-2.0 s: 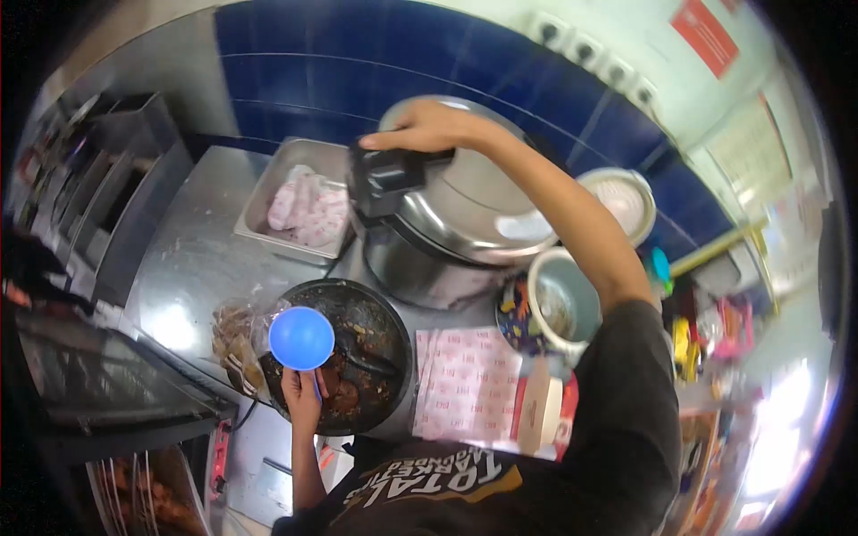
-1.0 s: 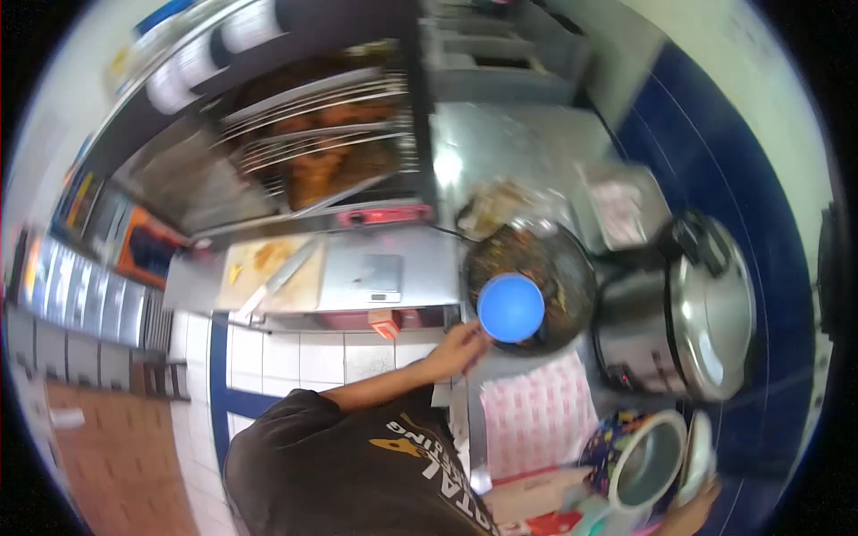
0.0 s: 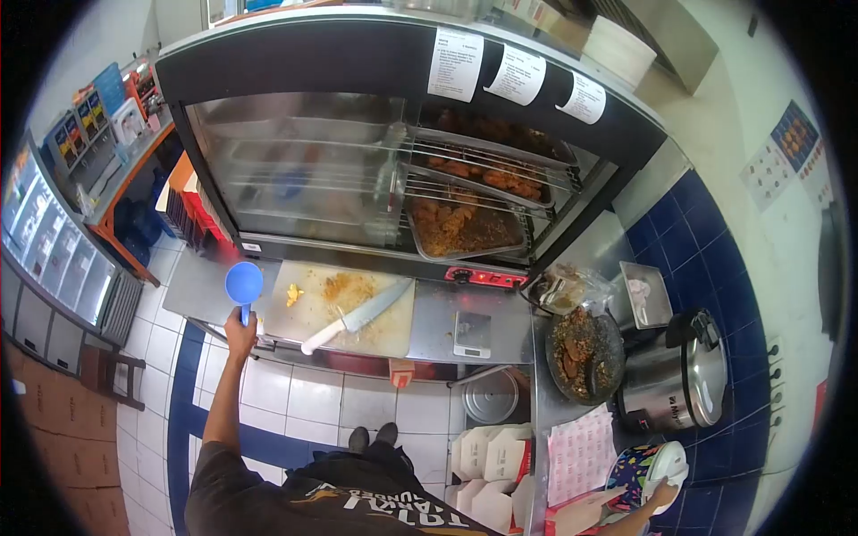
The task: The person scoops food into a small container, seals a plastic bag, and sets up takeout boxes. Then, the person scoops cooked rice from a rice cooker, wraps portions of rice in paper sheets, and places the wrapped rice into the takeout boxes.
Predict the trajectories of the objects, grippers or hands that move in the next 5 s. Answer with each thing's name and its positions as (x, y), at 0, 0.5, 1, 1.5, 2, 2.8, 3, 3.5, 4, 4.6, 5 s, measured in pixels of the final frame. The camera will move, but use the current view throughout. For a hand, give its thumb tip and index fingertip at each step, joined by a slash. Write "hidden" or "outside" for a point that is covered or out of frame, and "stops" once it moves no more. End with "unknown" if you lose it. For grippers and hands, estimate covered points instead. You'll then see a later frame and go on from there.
gray cooler lid: hidden hidden (251, 321) (273, 296) (218, 286) (241, 301) (243, 301) (246, 297) (226, 313) hidden hidden
white wrapped rice ball: hidden hidden hidden hidden hidden hidden hidden hidden hidden (287, 472) outside
white wrapped rice ball: hidden hidden hidden hidden hidden hidden hidden hidden hidden (265, 447) (382, 487)
left hand: (253, 311)/(252, 314) (247, 304)/(240, 298) (233, 414)/(233, 415) (233, 345)/(230, 340) (235, 296)/(234, 294) (256, 304)/(261, 285) (257, 301)/(260, 287) (263, 299)/(262, 278) (254, 318)/(255, 301) (259, 441)/(276, 437) (390, 479)/(396, 481)
right hand: (667, 481)/(678, 485) (478, 432)/(485, 419) (279, 340)/(286, 332) (295, 304)/(306, 303) (278, 343)/(282, 336) (282, 272)/(283, 258) (284, 268)/(285, 255) (279, 270)/(285, 261) (241, 318)/(244, 319) (284, 455)/(287, 450) outside

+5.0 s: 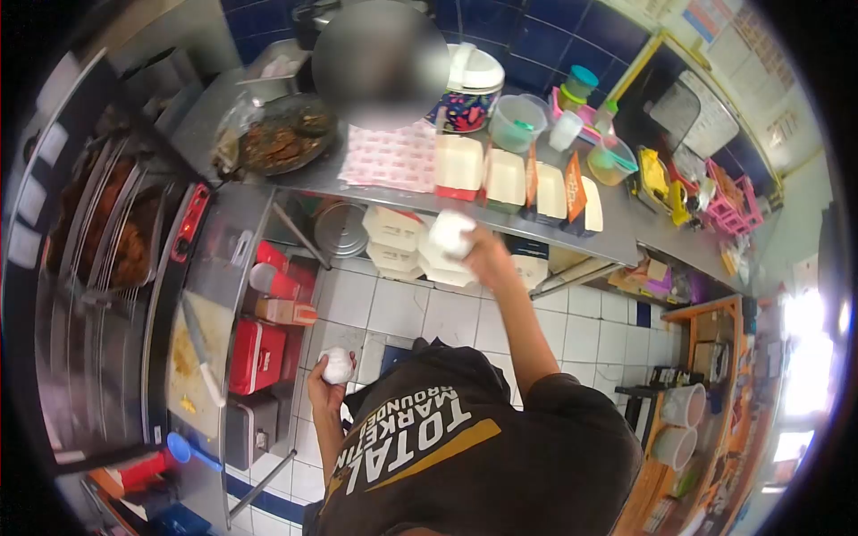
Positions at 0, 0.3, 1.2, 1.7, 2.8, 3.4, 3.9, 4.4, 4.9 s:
white wrapped rice ball: (452, 233) (522, 166) (511, 167) (510, 165) (460, 116) hidden hidden hidden (454, 148)
white wrapped rice ball: (335, 364) (354, 293) (353, 247) (357, 248) (351, 254) (355, 257) (357, 258) (355, 267) (362, 243)
left hand: (322, 356)/(334, 349) (346, 283)/(354, 281) (340, 233)/(346, 235) (344, 234)/(349, 234) (341, 247)/(343, 244) (345, 245)/(348, 246) (348, 249)/(351, 247) (342, 252)/(347, 251) (353, 230)/(351, 230)
right hand: (465, 229)/(457, 219) (510, 162)/(533, 148) (498, 159)/(518, 149) (493, 164)/(528, 135) (450, 113)/(465, 94) (451, 183)/(457, 175) (453, 185)/(463, 170) (449, 184)/(460, 176) (432, 145)/(438, 138)

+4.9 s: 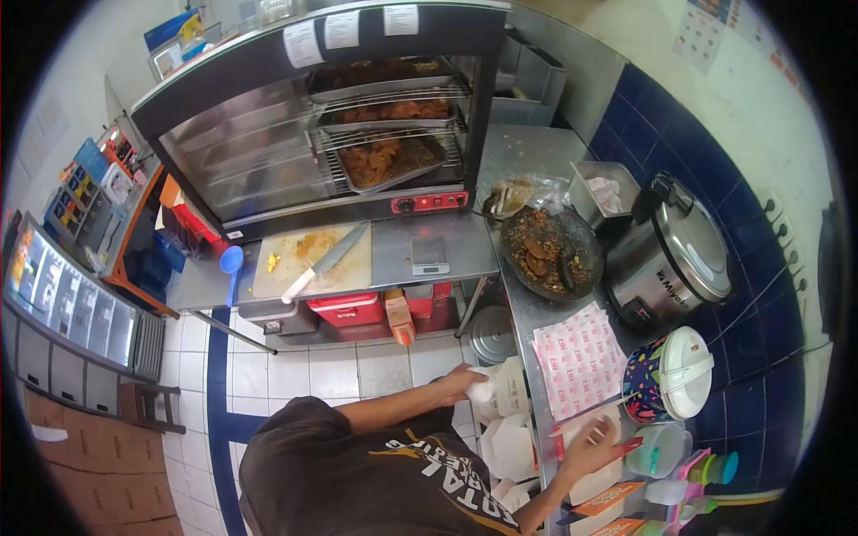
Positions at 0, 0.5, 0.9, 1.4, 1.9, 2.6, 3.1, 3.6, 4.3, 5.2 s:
large steel rice cooker lid: (694, 244) (694, 244) (694, 244) (694, 244) (692, 241) (687, 245) (780, 304) (778, 308) (780, 305) (772, 302)
white wrapped rice ball: (480, 389) (582, 348) (687, 490) (633, 497) hidden hidden hidden hidden hidden hidden
left hand: (488, 377)/(488, 372) (576, 354)/(587, 338) (604, 328)/(606, 335) (673, 197)/(675, 182) (673, 185)/(669, 183) (681, 180)/(677, 177) (694, 191)/(691, 187) (665, 181)/(654, 178) (653, 179)/(642, 191) unknown
right hand: (591, 419)/(601, 418) (582, 357)/(579, 353) (685, 482)/(683, 500) (640, 491)/(634, 498) (738, 339)/(750, 333) (690, 190)/(690, 185) (814, 295)/(817, 294) (808, 318)/(812, 318) (791, 306)/(798, 308) unknown

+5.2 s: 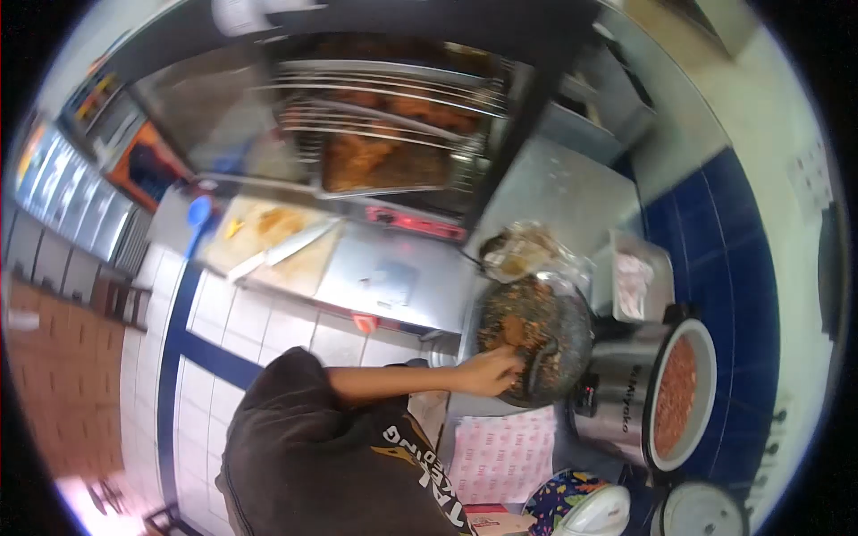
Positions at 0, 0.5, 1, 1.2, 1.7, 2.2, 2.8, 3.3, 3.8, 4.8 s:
blue plastic scoop: (201, 213) (201, 213) (199, 213) (203, 219) (600, 388) (672, 405) (699, 412) (669, 442) (662, 442) (586, 441)
portion of red rice: hidden hidden hidden hidden hidden hidden hidden hidden (652, 447) (587, 446)

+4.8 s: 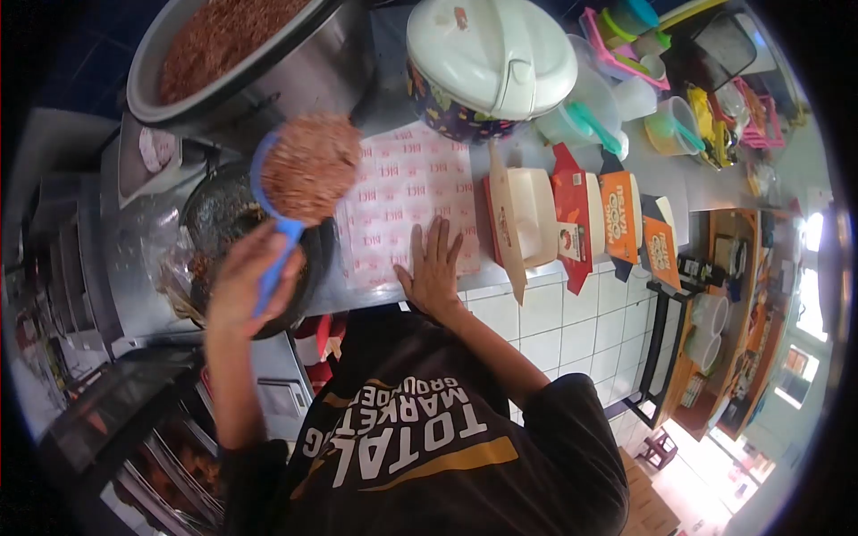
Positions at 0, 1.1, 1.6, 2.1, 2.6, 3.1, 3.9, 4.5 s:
blue plastic scoop: (298, 181) (391, 223) (393, 223) (203, 215) (217, 198) (216, 206) stops
pink printed wrapping paper sheet: (406, 204) (406, 204) (406, 204) (406, 204) (406, 204) (406, 204) (402, 231) (403, 233)
portion of red rice: (311, 166) hidden hidden (394, 228) stops
left hand: (280, 234)/(298, 221) (384, 289)/(383, 250) (386, 294)/(379, 257) (210, 266)/(199, 256) (210, 247)/(201, 230) (220, 239)/(207, 219) (444, 168)/(444, 171) (438, 165)/(441, 167)
right hand: (398, 267)/(422, 226) (446, 222)/(468, 202) (444, 209)/(462, 197) (446, 189)/(463, 175) (453, 181)/(459, 175) (453, 174)/(455, 174) (449, 177)/(449, 172) (450, 170)/(445, 166)

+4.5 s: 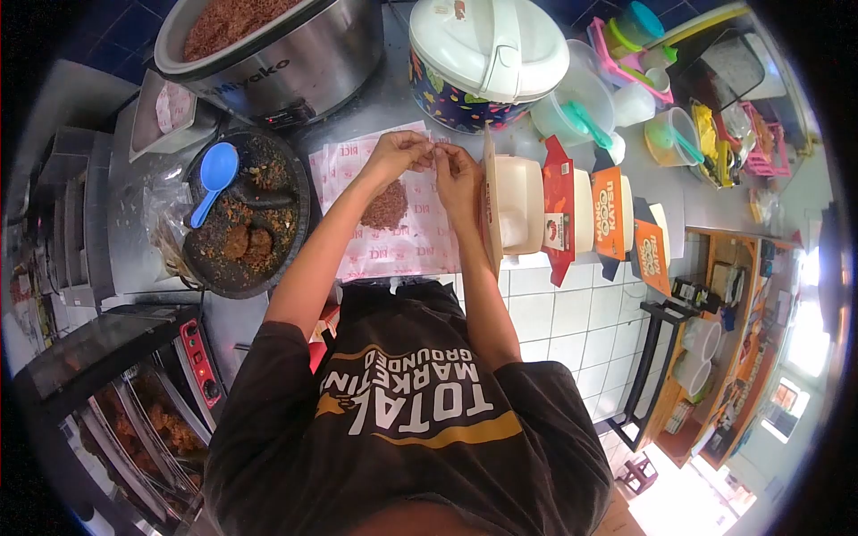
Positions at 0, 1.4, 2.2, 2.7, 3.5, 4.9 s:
pink printed wrapping paper sheet: (391, 210) (388, 211) (392, 224) (391, 214) (385, 192) (374, 218)
left hand: (429, 144)/(432, 147) (347, 188)/(353, 182) (377, 235)/(381, 198) (370, 235)/(373, 220) (355, 196)/(356, 183) (368, 249)/(370, 214)
right hand: (439, 149)/(436, 146) (440, 187)/(434, 177) (432, 199)/(451, 183) (428, 223)/(456, 200) (412, 185)/(410, 177) (442, 240)/(438, 211)

